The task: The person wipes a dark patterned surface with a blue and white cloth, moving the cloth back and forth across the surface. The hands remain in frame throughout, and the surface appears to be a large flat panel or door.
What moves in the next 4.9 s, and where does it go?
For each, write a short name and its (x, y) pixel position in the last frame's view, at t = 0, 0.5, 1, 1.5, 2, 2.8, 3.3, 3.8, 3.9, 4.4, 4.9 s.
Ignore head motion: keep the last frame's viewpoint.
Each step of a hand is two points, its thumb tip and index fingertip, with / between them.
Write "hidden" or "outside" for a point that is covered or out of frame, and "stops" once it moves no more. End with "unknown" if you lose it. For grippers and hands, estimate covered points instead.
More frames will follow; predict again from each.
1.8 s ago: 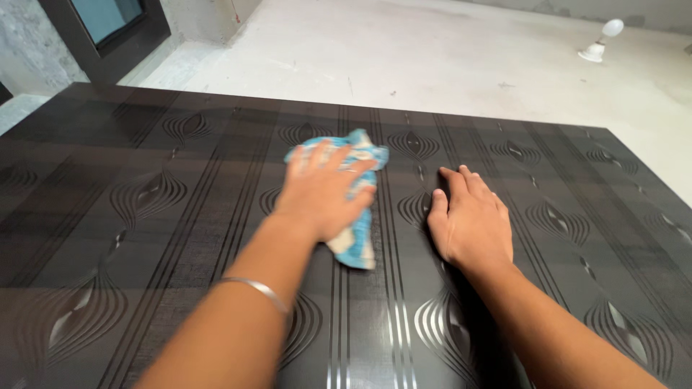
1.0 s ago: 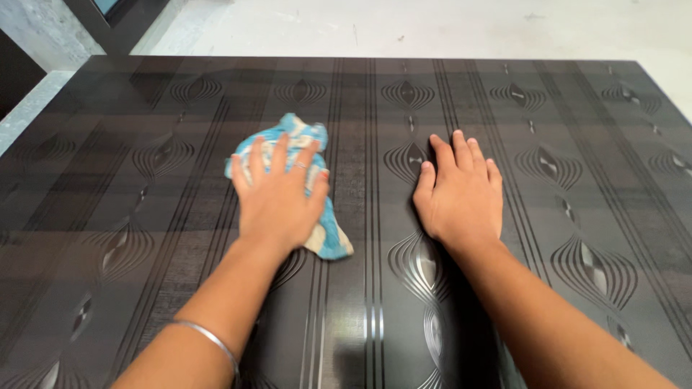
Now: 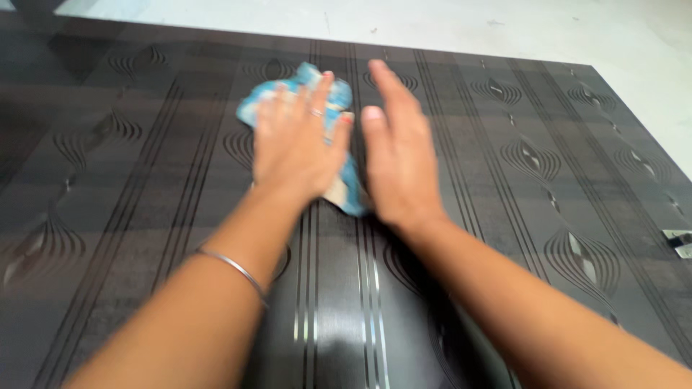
blue and white cloth: (308, 128) (410, 151) (498, 117) (435, 157) (595, 117) (473, 117) (534, 92) (641, 110) (643, 106) (491, 148) (588, 148)
left hand: (345, 125)/(323, 81) (324, 43)/(328, 52) (397, 108)/(373, 79) (386, 103)/(361, 80) (392, 104)/(363, 73) (413, 79)/(376, 56) (428, 81)/(396, 57) (428, 88)/(399, 62) (427, 88)/(399, 61) (421, 111)/(402, 76) (396, 126)/(377, 83)
right hand: (373, 115)/(377, 68) (366, 118)/(377, 75) (482, 87)/(475, 69) (424, 123)/(421, 99) (590, 90)/(597, 79) (468, 92)/(465, 68) (532, 71)/(532, 51) (634, 85)/(645, 74) (636, 81)/(641, 71) (480, 120)/(478, 86) (573, 111)/(578, 87)

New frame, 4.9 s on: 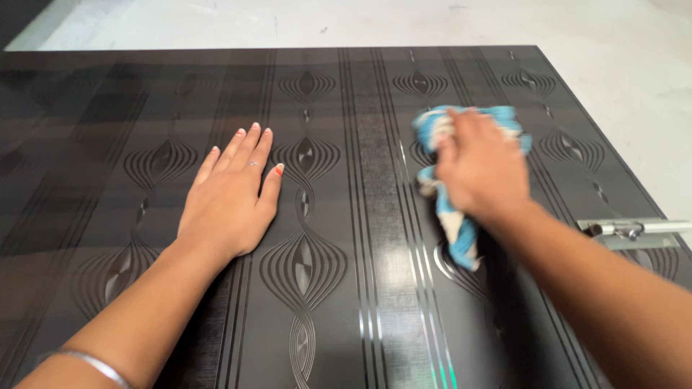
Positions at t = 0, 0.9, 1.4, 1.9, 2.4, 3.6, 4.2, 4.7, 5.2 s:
blue and white cloth: (467, 171) (499, 178) (503, 201) (299, 323) outside outside outside outside outside
left hand: (276, 172)/(263, 132) (218, 187)/(210, 146) (194, 199)/(184, 155) (160, 265)/(149, 201) outside/(100, 306) outside outside outside outside
right hand: (446, 140)/(456, 113) (466, 148)/(503, 122) (457, 160)/(532, 149) (229, 305)/(246, 230) outside/(522, 308) outside outside/(491, 328) outside (614, 379)/(578, 292)

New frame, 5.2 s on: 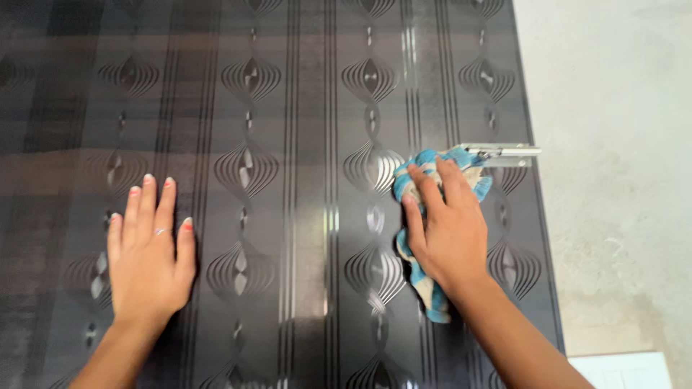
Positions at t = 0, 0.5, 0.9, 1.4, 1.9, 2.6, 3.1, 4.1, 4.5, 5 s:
blue and white cloth: (440, 214) (486, 192) (433, 180) (228, 174) (327, 177) (203, 215) (389, 184) (433, 197) (458, 189) (289, 201)
left hand: (187, 228)/(165, 184) (186, 207)/(166, 164) (179, 196)/(153, 152) (163, 195)/(142, 153) (148, 205)/(161, 168) (141, 200)/(127, 154) (161, 185)/(147, 145) (168, 187)/(155, 148) (163, 189)/(151, 148) (161, 192)/(148, 151)
right hand: (409, 202)/(415, 172) (469, 173)/(476, 150) (413, 150)/(437, 136) (204, 164)/(211, 122) (303, 164)/(316, 128) (181, 227)/(168, 188) (368, 180)/(374, 143) (410, 175)/(428, 143) (434, 161)/(469, 135) (262, 200)/(269, 150)

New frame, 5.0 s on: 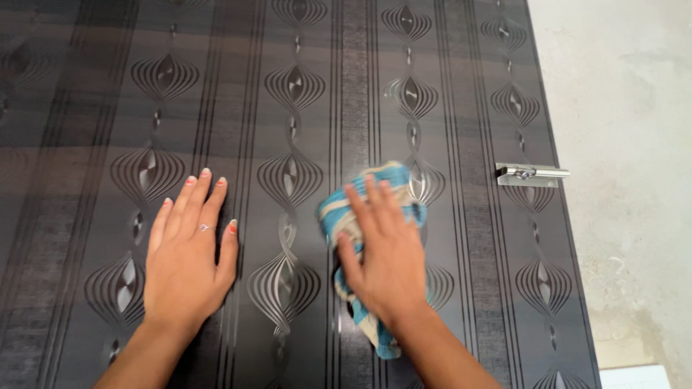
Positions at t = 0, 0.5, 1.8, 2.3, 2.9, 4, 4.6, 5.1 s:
blue and white cloth: (373, 238) (434, 224) (360, 239) (203, 264) (464, 255) (315, 257) (507, 242) (522, 243)
left hand: (231, 229)/(219, 183) (223, 230)/(211, 186) (162, 283)/(173, 234) (141, 274)/(150, 224) (220, 237)/(191, 186) (234, 243)/(217, 194) (234, 251)/(215, 201) (234, 256)/(215, 206)
right hand: (342, 237)/(351, 186) (404, 216)/(421, 171) (337, 227)/(355, 185) (173, 282)/(165, 229) (437, 248)/(454, 207) (293, 269)/(288, 216) (486, 220)/(520, 200) (496, 224)/(515, 191)

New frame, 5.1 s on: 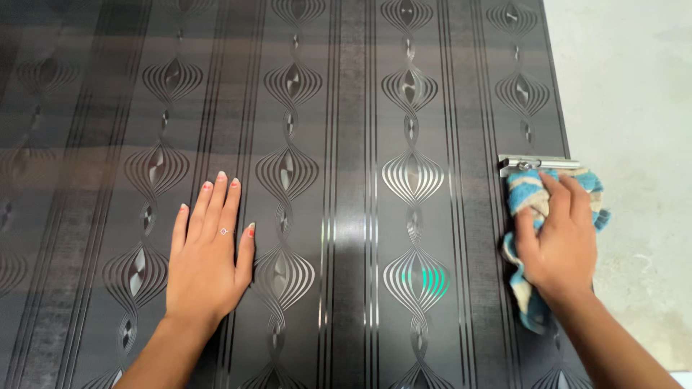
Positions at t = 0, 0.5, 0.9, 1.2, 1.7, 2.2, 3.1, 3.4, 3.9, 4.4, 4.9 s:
blue and white cloth: (551, 229) (447, 238) (366, 238) (253, 268) (430, 274) (227, 253) (327, 278) (197, 265) (340, 279) (339, 317) (326, 261)
left hand: (248, 231)/(231, 184) (240, 232)/(225, 184) (219, 233)/(210, 187) (206, 239)/(207, 188) (203, 246)/(212, 203) (195, 246)/(172, 187) (199, 255)/(182, 205) (159, 235)/(171, 195) (150, 245)/(151, 199) (168, 258)/(160, 208) (180, 266)/(154, 217)
right hand: (522, 209)/(546, 172) (427, 242)/(431, 196) (337, 232)/(361, 188) (222, 282)/(229, 227) (405, 262)/(429, 222) (194, 265)/(209, 213) (301, 258)/(329, 230) (163, 281)/(168, 234) (312, 280)/(328, 237) (302, 305)/(327, 264) (294, 268)/(300, 223)

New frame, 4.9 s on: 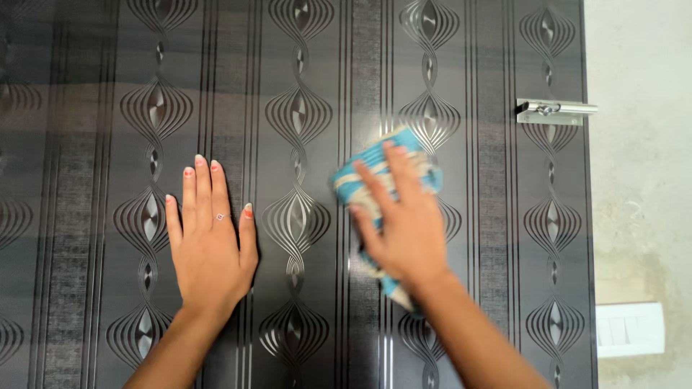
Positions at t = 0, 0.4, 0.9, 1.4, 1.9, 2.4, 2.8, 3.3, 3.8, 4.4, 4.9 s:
blue and white cloth: (387, 200) (550, 210) (496, 244) (288, 263) (440, 229) (282, 217) (284, 260) (437, 209) (285, 290) (555, 223) (429, 189)
left hand: (247, 212)/(212, 166) (252, 219)/(213, 177) (252, 220)/(211, 178) (232, 230)/(207, 183) (230, 239)/(230, 191) (226, 234)/(208, 185) (230, 236)/(208, 184) (226, 236)/(223, 191) (231, 232)/(210, 182) (224, 243)/(211, 192) (228, 257)/(214, 206)
right hand: (355, 208)/(358, 165) (514, 191)/(541, 161) (458, 220)/(494, 194) (254, 279)/(254, 230) (408, 231)/(416, 191) (253, 233)/(251, 188) (270, 292)/(247, 257) (407, 197)/(424, 160) (274, 322)/(249, 282) (526, 209)/(545, 174) (396, 194)/(403, 149)

